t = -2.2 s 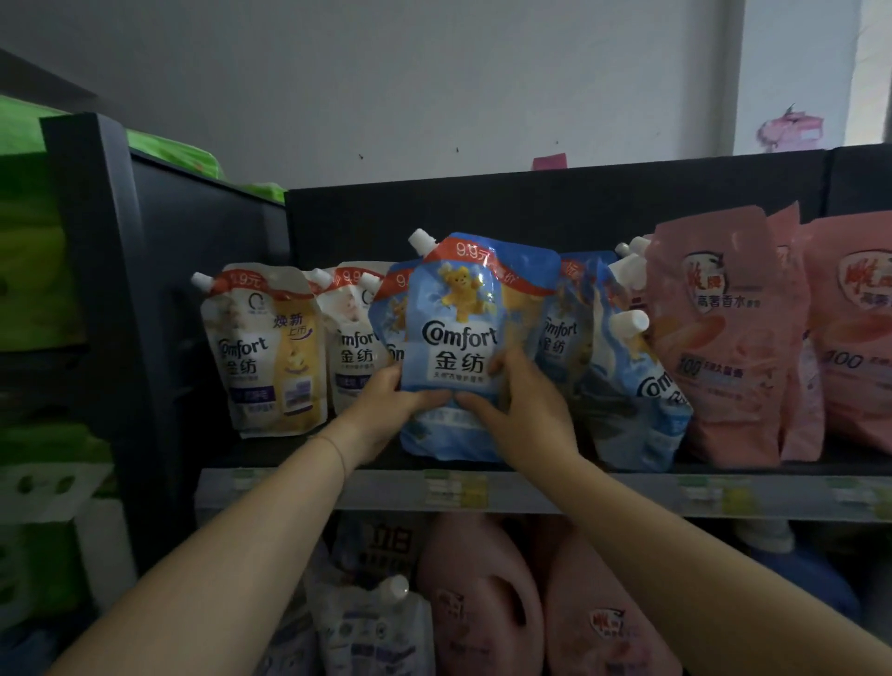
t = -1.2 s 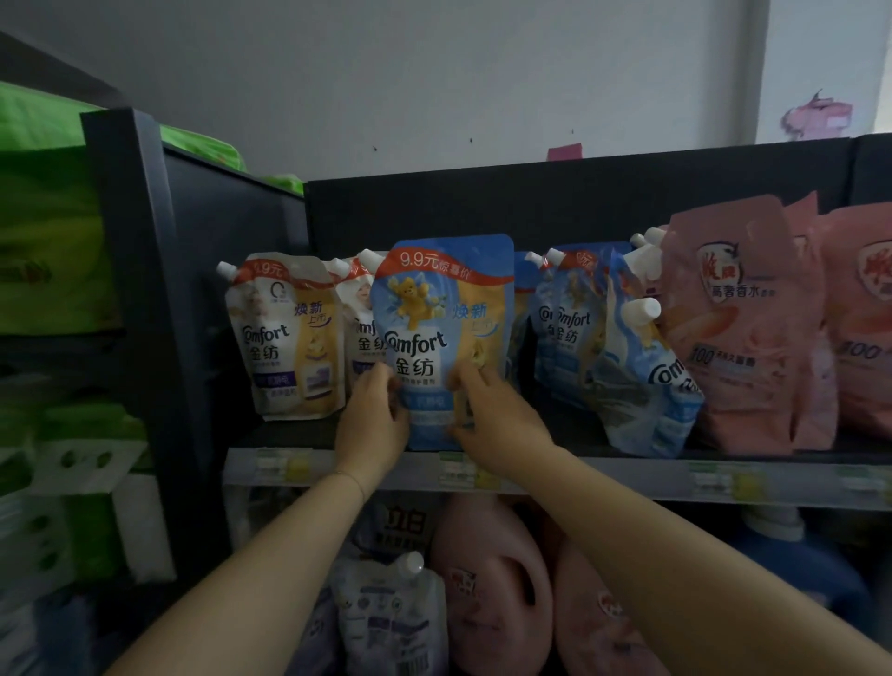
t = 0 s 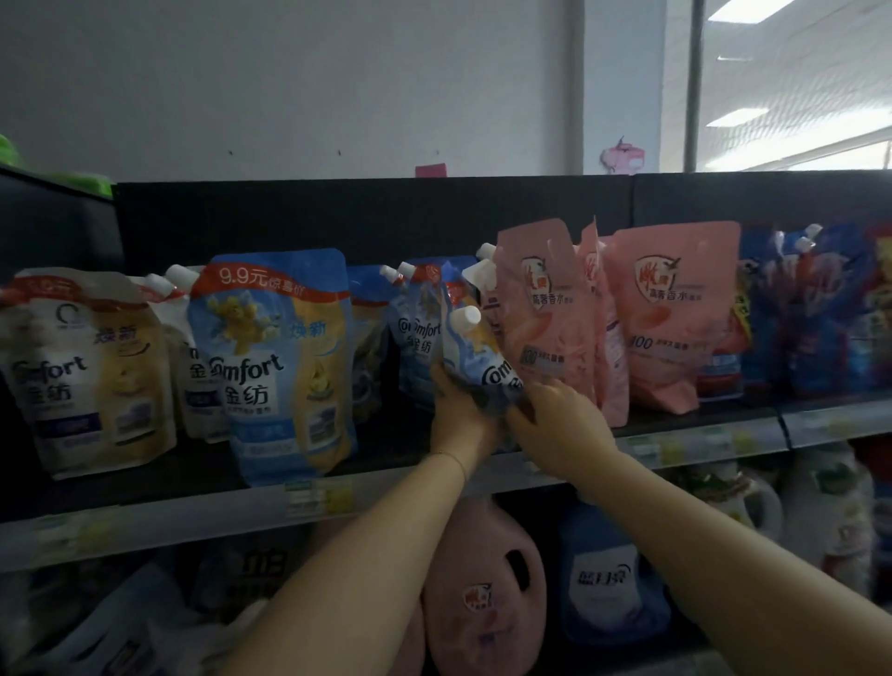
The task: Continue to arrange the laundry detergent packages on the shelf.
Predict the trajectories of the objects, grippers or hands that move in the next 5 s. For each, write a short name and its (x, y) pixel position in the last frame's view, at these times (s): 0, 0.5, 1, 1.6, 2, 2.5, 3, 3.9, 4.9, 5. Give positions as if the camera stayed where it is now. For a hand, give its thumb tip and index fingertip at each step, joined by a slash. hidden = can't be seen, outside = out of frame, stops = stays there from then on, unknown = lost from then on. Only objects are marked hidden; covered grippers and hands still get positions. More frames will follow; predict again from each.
blue Comfort pouch: (474, 348) (421, 345) (390, 354) stops
blue Comfort pouch: (422, 332) (422, 332) (441, 330) (438, 324) (433, 322) (436, 326) (439, 325) (436, 325) (427, 318) (427, 318)
left hand: (493, 387)/(448, 364) (432, 392)/(380, 357) (413, 404)/(353, 359) (415, 402)/(355, 356) unknown
right hand: (508, 404)/(524, 411) (440, 408)/(454, 422) (429, 372)/(441, 382) (440, 384)/(438, 379) (432, 382)/(467, 349) (453, 372)/(469, 356) (430, 369)/(467, 355) (423, 386)/(433, 375) (423, 354)/(404, 359) (425, 355)/(407, 364)

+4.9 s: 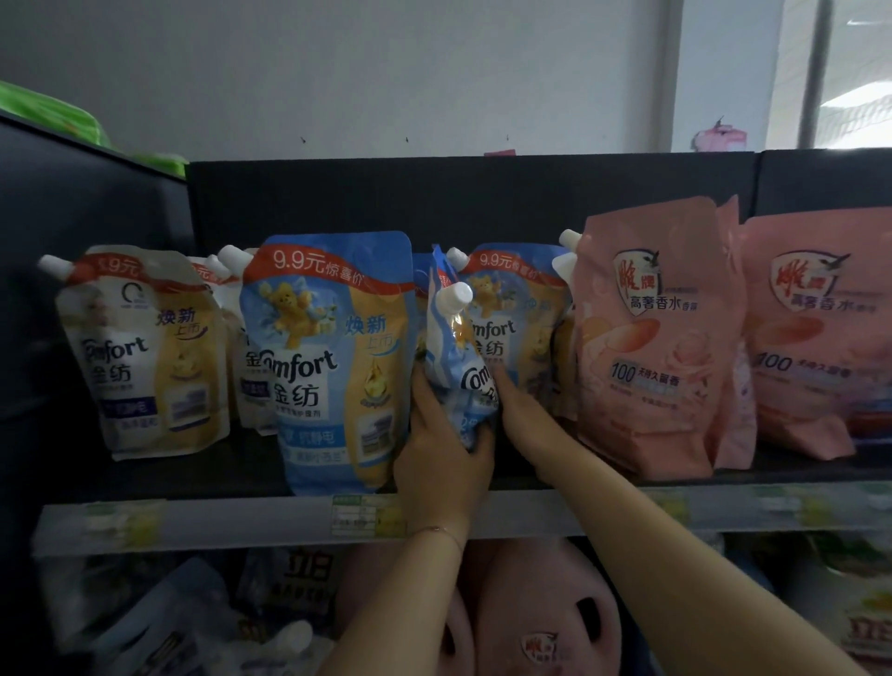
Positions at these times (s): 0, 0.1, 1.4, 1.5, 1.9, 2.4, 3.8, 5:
blue Comfort pouch: (459, 354) (459, 354) (469, 356) (469, 355) (469, 349) (498, 347) (495, 345) (498, 338)
left hand: (492, 415)/(416, 353) (492, 415)/(415, 354) (475, 377)/(428, 348) (475, 378)/(424, 347) (491, 390)/(440, 380) (479, 389)/(442, 349) (477, 419)/(470, 406) (492, 428)/(483, 408)
right hand: (493, 359)/(470, 362) (495, 360)/(473, 369) (490, 400)/(498, 383) (491, 398)/(494, 376) (508, 394)/(510, 396) (522, 394)/(549, 398) (474, 409)/(539, 373) (501, 430)/(505, 407)

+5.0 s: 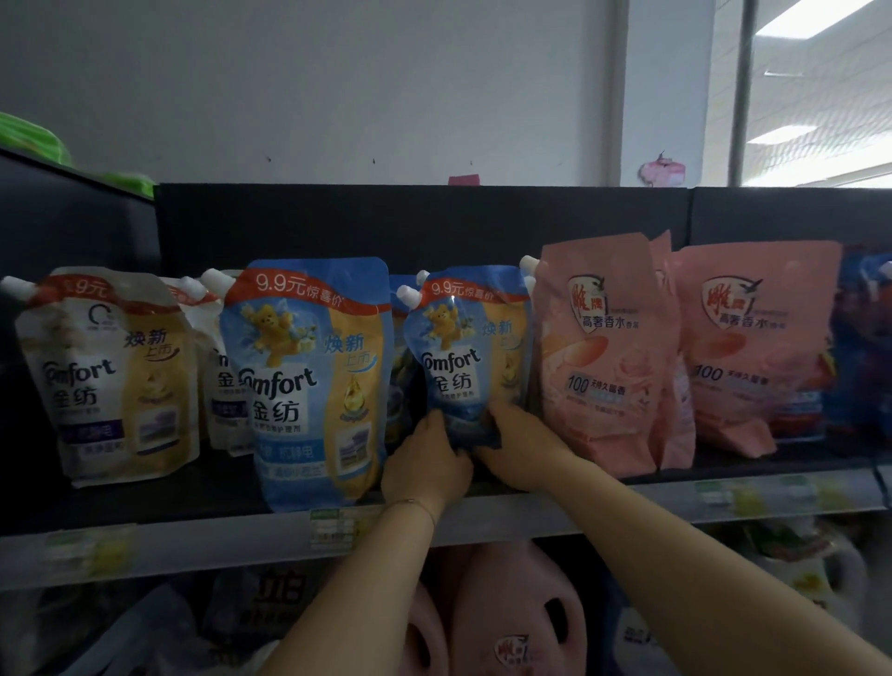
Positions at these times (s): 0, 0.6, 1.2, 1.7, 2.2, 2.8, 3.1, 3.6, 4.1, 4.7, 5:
white and yellow Comfort pouch: (529, 352) (529, 352) (558, 338) (581, 340) (577, 359) (570, 365) (588, 343) (538, 335) (357, 353) (189, 381) (112, 370)
left hand: (464, 440)/(456, 421) (514, 432)/(520, 439) (570, 417)/(542, 393) (591, 388)/(554, 384) (581, 394)/(560, 379) (561, 381)/(547, 378) (570, 353)/(588, 372) (521, 342)/(554, 332) (329, 381)/(345, 374) (142, 413)/(176, 416) (59, 394)/(123, 413)
right hand: (473, 442)/(476, 421) (532, 400)/(525, 410) (589, 409)/(580, 409) (607, 405)/(595, 407) (562, 366)/(582, 376) (589, 345)/(589, 365) (617, 304)/(627, 336) (580, 275)/(573, 325) (387, 313)/(390, 369) (187, 386)/(199, 364) (124, 397)/(215, 377)

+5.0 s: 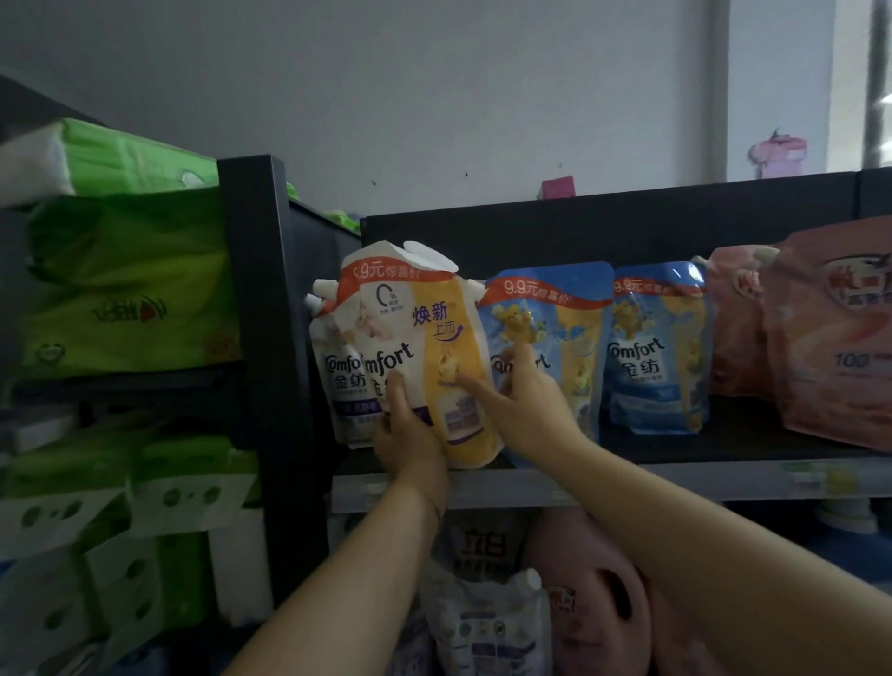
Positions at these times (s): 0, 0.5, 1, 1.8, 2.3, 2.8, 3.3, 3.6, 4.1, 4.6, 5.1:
blue Comfort pouch: (546, 351) (546, 351) (546, 351) (546, 351) (546, 351) (546, 351) (546, 351) (542, 358) (578, 356) (554, 358) (576, 356)
white and yellow Comfort pouch: (415, 355) (397, 343) (406, 362) (438, 364) (438, 364) (432, 363) stops
left hand: (396, 371)/(409, 388) (373, 365)/(367, 386) (403, 399)/(362, 401) (426, 411)/(419, 398) (436, 409)/(425, 420) (432, 413)/(428, 418) (489, 432)/(481, 396) (545, 428)/(509, 383) (579, 412)/(520, 369) (561, 413)/(549, 349) (592, 421)/(535, 337)
right hand: (454, 371)/(491, 359) (413, 408)/(463, 341) (429, 412)/(449, 389) (443, 441)/(448, 437) (435, 439)/(444, 435) (435, 441)/(440, 439) (496, 450)/(482, 398) (571, 435)/(570, 399) (566, 416)/(628, 347) (548, 434)/(554, 353) (575, 438)/(572, 353)

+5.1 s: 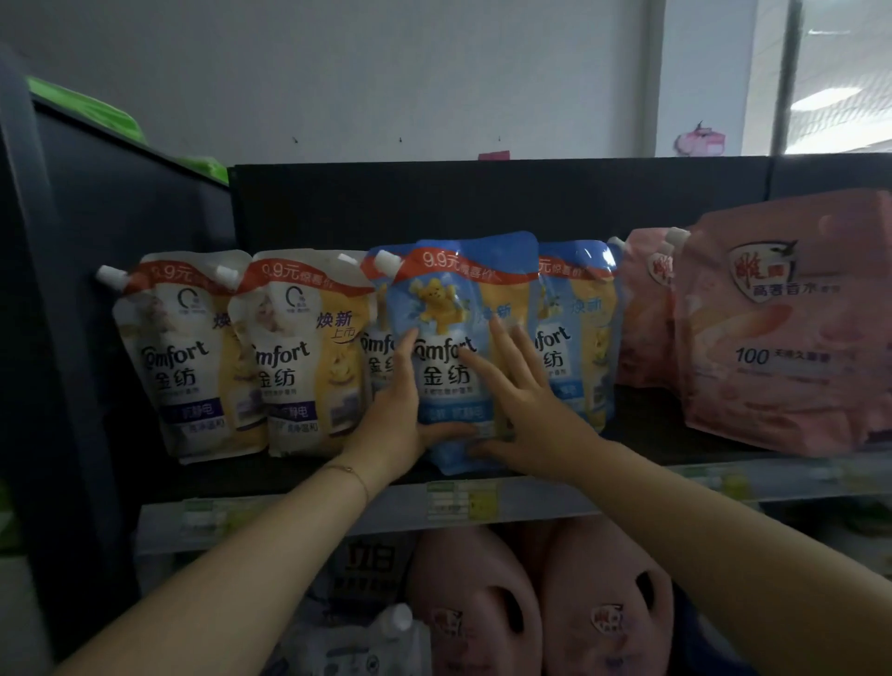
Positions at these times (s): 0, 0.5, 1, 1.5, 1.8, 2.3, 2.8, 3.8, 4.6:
blue Comfort pouch: (466, 348) (579, 345) stops
blue Comfort pouch: (379, 328) (379, 328) (379, 328) (421, 341) (431, 339) (435, 336) (436, 341) stops
left hand: (480, 427)/(420, 324) (574, 433)/(528, 319) (570, 431)/(538, 321) (417, 427)/(401, 340) (430, 413)/(419, 331) (432, 390)/(425, 325) (430, 414)/(429, 345) (356, 427)/(361, 391) (526, 450)/(525, 398)
right hand: (460, 447)/(462, 345) (560, 442)/(580, 330) (543, 412)/(559, 340) (419, 419)/(422, 341) (426, 410)/(431, 327) (463, 380)/(441, 318) (454, 401)/(446, 354) (391, 426)/(391, 387) (550, 431)/(550, 395)

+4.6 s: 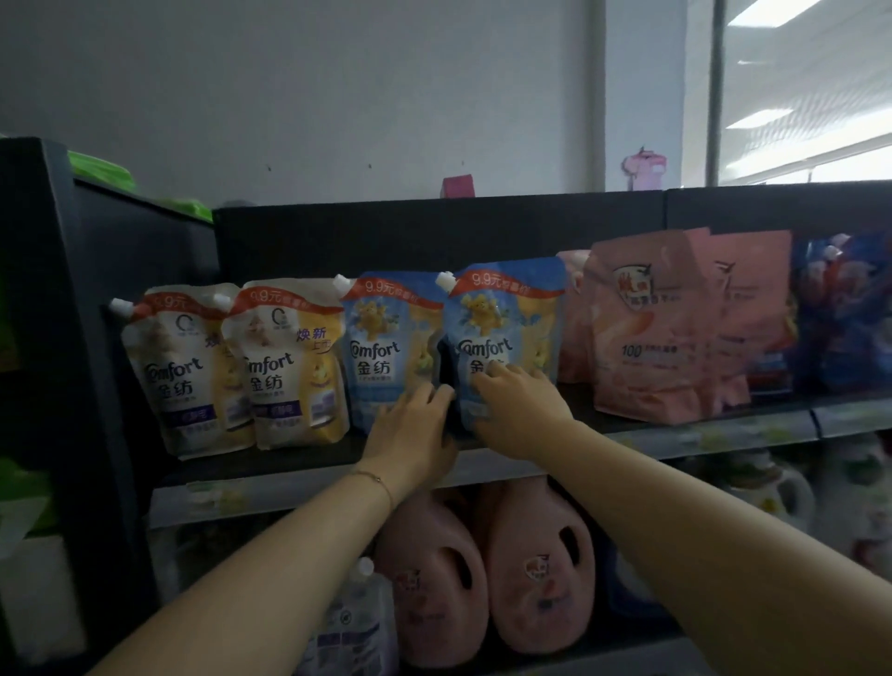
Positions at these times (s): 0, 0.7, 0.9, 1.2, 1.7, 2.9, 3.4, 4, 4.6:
pink detergent pouch: (652, 326) (628, 324) (626, 326) (618, 330) (589, 338) (568, 343) (571, 343) (567, 341) (591, 325)
pink detergent pouch: hidden (719, 308) (728, 318) (712, 324) (694, 325) (685, 318) (689, 319) (749, 311) (739, 322)
pink detergent pouch: hidden (743, 272) (743, 272) (743, 272) (743, 272) (660, 305) (650, 306) (690, 312) (671, 310)
left hand: (454, 426)/(455, 389) (660, 406)/(616, 372) (712, 397)/(614, 356) (727, 383)/(612, 333) (654, 386)/(592, 344) (634, 384)/(564, 346) (633, 385)/(563, 346) (622, 390)/(561, 350) (647, 377)/(578, 341)
right hand: (471, 411)/(473, 385) (666, 387)/(674, 392) (699, 381)/(719, 393) (712, 369)/(731, 377) (683, 374)/(709, 365) (617, 397)/(584, 357) (602, 392)/(589, 348) (661, 384)/(653, 353) (646, 376)/(640, 361)

